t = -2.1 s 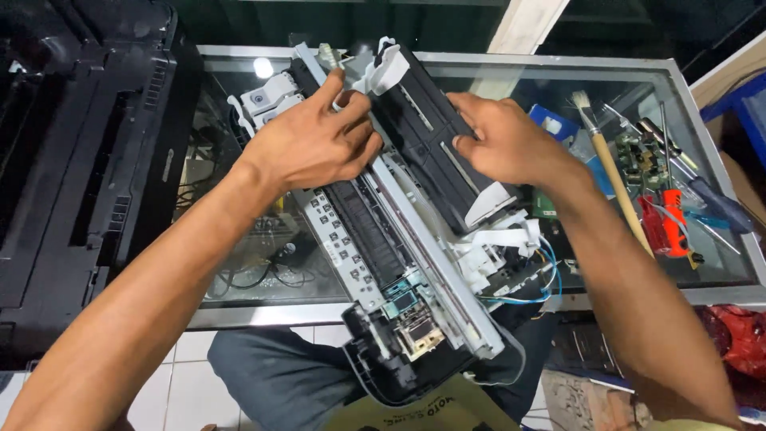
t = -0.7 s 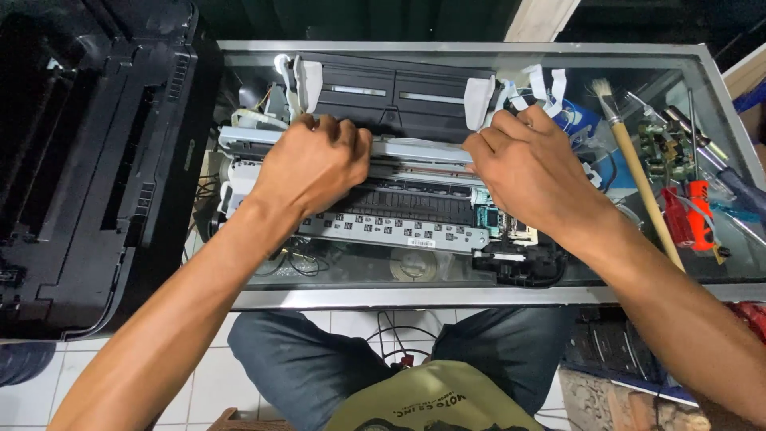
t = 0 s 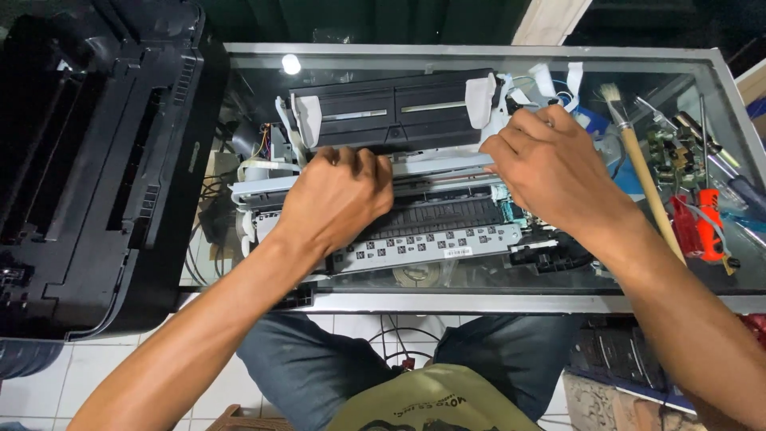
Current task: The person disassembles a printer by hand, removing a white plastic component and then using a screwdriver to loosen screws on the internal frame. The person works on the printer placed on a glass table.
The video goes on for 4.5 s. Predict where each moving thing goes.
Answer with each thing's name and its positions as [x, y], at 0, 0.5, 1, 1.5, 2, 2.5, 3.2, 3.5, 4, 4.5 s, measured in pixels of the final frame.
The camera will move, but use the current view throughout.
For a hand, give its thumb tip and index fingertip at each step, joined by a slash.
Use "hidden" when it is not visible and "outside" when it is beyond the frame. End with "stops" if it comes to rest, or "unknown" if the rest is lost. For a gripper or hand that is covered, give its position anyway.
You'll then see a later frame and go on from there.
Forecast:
left hand: [369, 185]/[368, 166] [367, 183]/[365, 171] [341, 168]/[348, 162] [380, 170]/[362, 172] [387, 193]/[391, 175] [351, 204]/[393, 168] [358, 202]/[396, 162] [372, 206]/[395, 162] [370, 192]/[394, 161] [388, 201]/[404, 163]
right hand: [487, 163]/[501, 157] [491, 172]/[505, 170] [478, 195]/[475, 162] [456, 194]/[454, 165] [393, 254]/[403, 222] [382, 252]/[387, 205] [386, 248]/[394, 201] [387, 249]/[395, 201] [388, 249]/[398, 203] [409, 261]/[422, 209]

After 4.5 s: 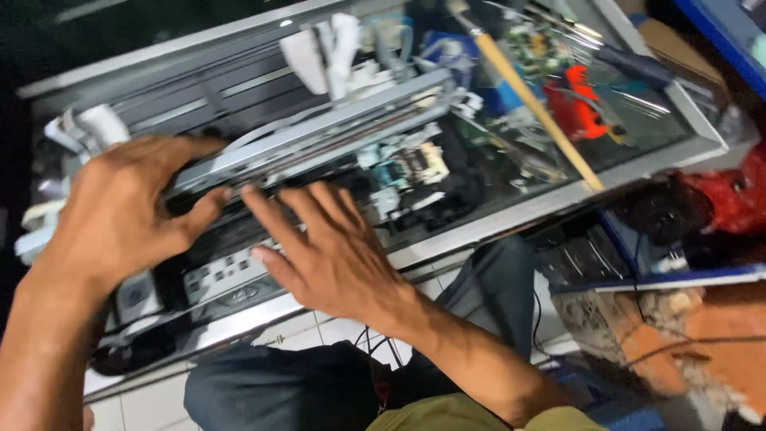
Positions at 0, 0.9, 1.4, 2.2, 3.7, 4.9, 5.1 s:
long black-handled screwdriver: [491, 136] [491, 136] [490, 153] [493, 157] stops
left hand: [218, 195]/[219, 146] [467, 100]/[495, 72] [499, 96]/[510, 101] [486, 115]/[506, 124] [493, 128]/[510, 129] [499, 126]/[520, 120] [526, 128]/[527, 126]
right hand: [258, 252]/[249, 188] [552, 161]/[547, 155] [516, 172]/[533, 144] [544, 187]/[554, 165] [539, 192]/[544, 169] [536, 190]/[542, 168] [529, 190]/[541, 167]

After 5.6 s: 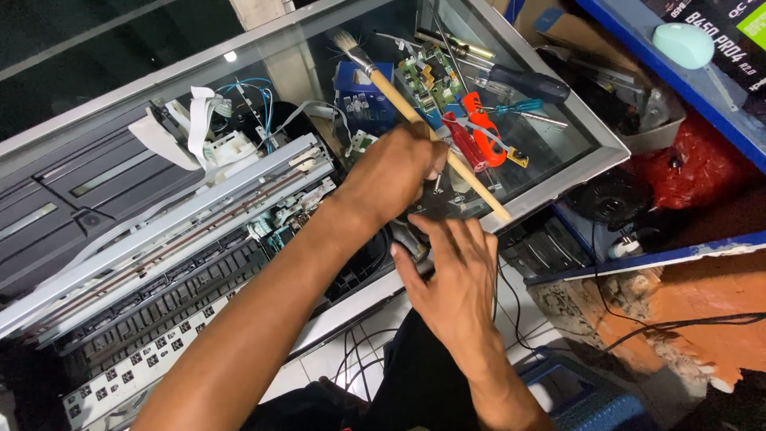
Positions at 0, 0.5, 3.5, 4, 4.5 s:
long black-handled screwdriver: [390, 221] [389, 211] hidden hidden [273, 411]
small silver screw: hidden [431, 187] [114, 344] [147, 303] [165, 280]
left hand: [428, 179]/[430, 174] [424, 195]/[445, 163] [96, 349]/[135, 333] [123, 360]/[167, 348] [115, 398]/[126, 421]
right hand: [396, 244]/[414, 221] [416, 241]/[433, 219] unknown

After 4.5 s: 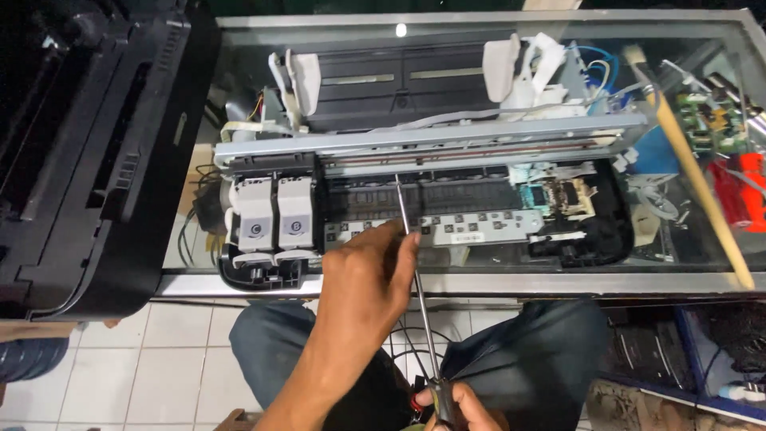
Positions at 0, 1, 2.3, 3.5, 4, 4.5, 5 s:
long black-handled screwdriver: [429, 329] [410, 312] [407, 312] [412, 312] [405, 314] [415, 313] [407, 314]
left hand: [413, 239]/[402, 262] [400, 218]/[389, 232] [393, 151]/[385, 142] [331, 142]/[358, 152] [343, 143]/[355, 149] [329, 149]/[355, 145] [327, 143]/[350, 148]
right hand: [436, 418]/[419, 407] [410, 402]/[395, 376] [394, 402]/[389, 351] [445, 384]/[421, 375] [416, 412]/[400, 377] [450, 387]/[425, 374] [448, 389]/[420, 373]

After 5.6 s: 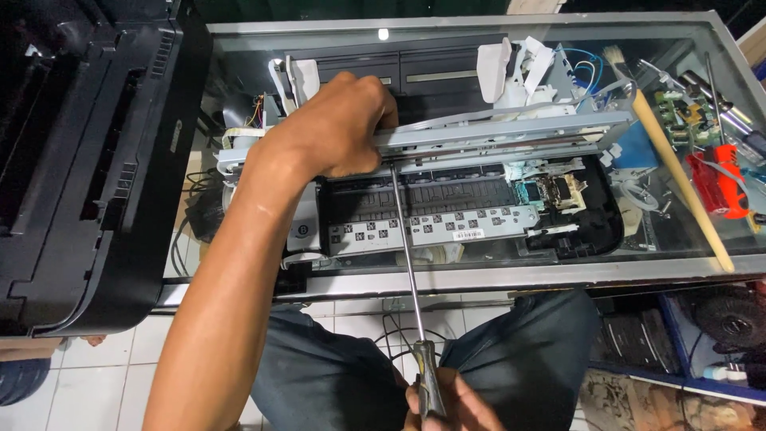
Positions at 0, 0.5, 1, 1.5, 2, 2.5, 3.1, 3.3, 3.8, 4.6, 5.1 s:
long black-handled screwdriver: [419, 311] [417, 311] [436, 312] [422, 312] [417, 310] [417, 312] [415, 316] [421, 315] [425, 312] stops
left hand: [340, 146]/[359, 152] [349, 148]/[370, 155] [358, 154]/[361, 155] [353, 149]/[373, 150] [351, 153]/[371, 149] [377, 158]/[371, 151] stops
right hand: [428, 421]/[424, 383] [436, 414]/[424, 382] [448, 382]/[428, 362] [440, 369]/[415, 344] [436, 355]/[397, 351] [435, 348]/[403, 344] [428, 358]/[396, 345] [425, 378]/[413, 361] [430, 382]/[421, 376] [459, 355]/[427, 363] [454, 347]/[424, 364]

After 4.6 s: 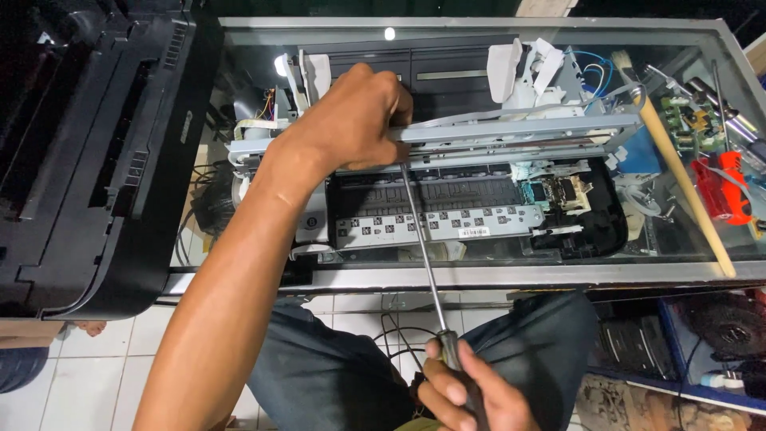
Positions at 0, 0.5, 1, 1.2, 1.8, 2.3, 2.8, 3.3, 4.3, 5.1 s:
long black-handled screwdriver: [438, 305] [433, 302] [425, 302] [431, 302] [429, 301] [432, 302] [430, 303] [432, 305] [426, 307] [423, 308]
left hand: [388, 151]/[373, 140] [391, 151]/[376, 140] [416, 131]/[406, 130] [417, 126]/[400, 131] [392, 158]/[412, 107] [382, 154]/[367, 157] [359, 165]/[355, 168] [389, 150]/[386, 138] [402, 148]/[381, 145] [402, 152]/[378, 160]
right hand: [462, 346]/[431, 354] [457, 339]/[427, 355] [447, 350]/[415, 354] [462, 363]/[423, 341] [438, 361]/[438, 349] [460, 368]/[420, 338] [438, 373]/[421, 342] [453, 362]/[419, 337] [456, 344]/[403, 338] [412, 365]/[429, 348]

